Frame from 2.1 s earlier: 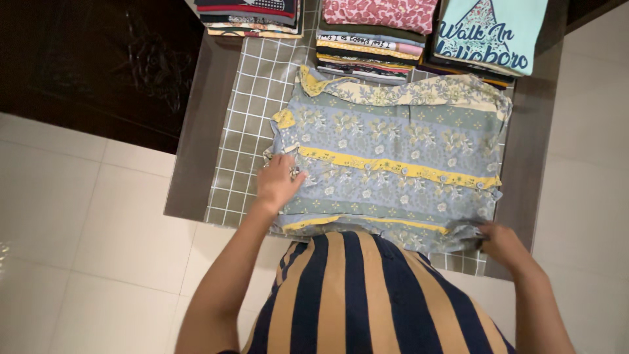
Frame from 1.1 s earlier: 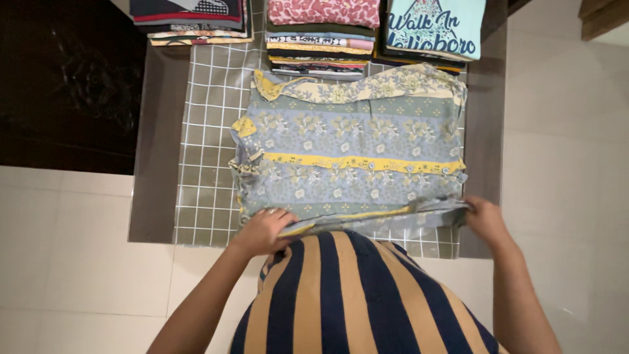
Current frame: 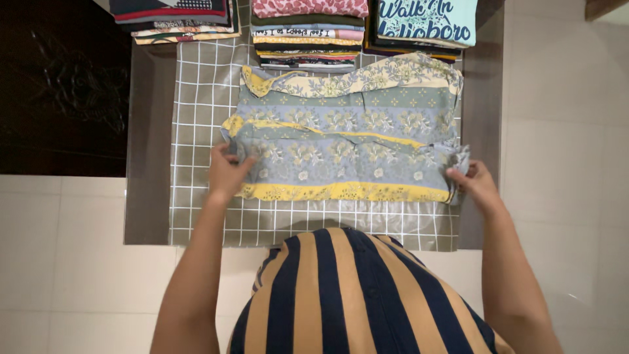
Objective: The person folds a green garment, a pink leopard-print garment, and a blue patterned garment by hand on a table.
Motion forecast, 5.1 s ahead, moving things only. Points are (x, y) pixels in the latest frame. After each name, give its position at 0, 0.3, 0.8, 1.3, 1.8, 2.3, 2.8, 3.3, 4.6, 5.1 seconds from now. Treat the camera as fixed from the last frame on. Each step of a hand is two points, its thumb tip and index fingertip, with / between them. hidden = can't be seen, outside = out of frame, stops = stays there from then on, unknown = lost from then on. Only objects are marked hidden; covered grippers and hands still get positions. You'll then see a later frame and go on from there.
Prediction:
blue and yellow patterned garment: (346, 136) (348, 134) (350, 135) (348, 137) (347, 143) (349, 148) (344, 146) (341, 135) (344, 138) (342, 142)
left hand: (254, 161)/(229, 146) (248, 178)/(230, 171) (223, 169)/(225, 175) (236, 189)/(224, 188) (231, 194)/(220, 194) (234, 198)/(218, 196) (242, 120)/(231, 111) (236, 152)/(220, 138) (224, 192)/(218, 190) (224, 199)/(213, 189)
right hand: (450, 171)/(460, 164) (447, 191)/(464, 186) (484, 193)/(476, 188) (463, 206)/(460, 204) (464, 218)/(457, 209) (476, 210)/(475, 204) (433, 124)/(446, 116) (431, 150)/(442, 140) (462, 206)/(463, 200) (456, 209)/(466, 198)

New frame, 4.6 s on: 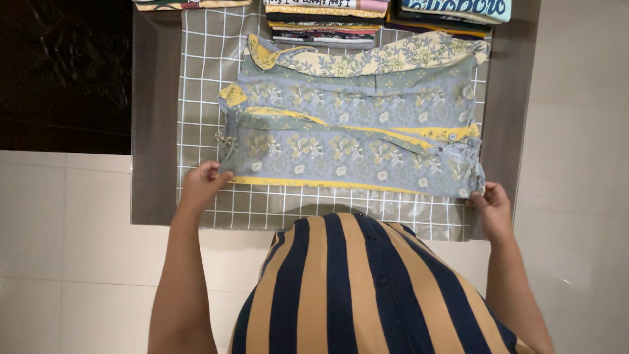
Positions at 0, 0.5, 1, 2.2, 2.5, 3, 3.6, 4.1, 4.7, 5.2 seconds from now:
blue and yellow patterned garment: (356, 120) (354, 124) (352, 129) (359, 125) (358, 124) (354, 121) (357, 145) (358, 151) (354, 152) (350, 148)
left hand: (230, 175)/(224, 172) (231, 182)/(220, 171) (311, 179)/(301, 147) (274, 59)/(277, 47) (266, 40)/(272, 32) (247, 40)/(252, 29) (241, 130)/(248, 107) (239, 147)/(246, 131) (245, 168)/(244, 140) (245, 94)/(234, 88)
right hand: (475, 194)/(477, 187) (469, 197)/(480, 186) (388, 181)/(387, 157) (404, 63)/(406, 43) (442, 69)/(440, 60) (494, 63)/(494, 60) (471, 149)/(468, 138) (471, 173)/(470, 165) (476, 174)/(474, 155) (451, 112)/(451, 96)

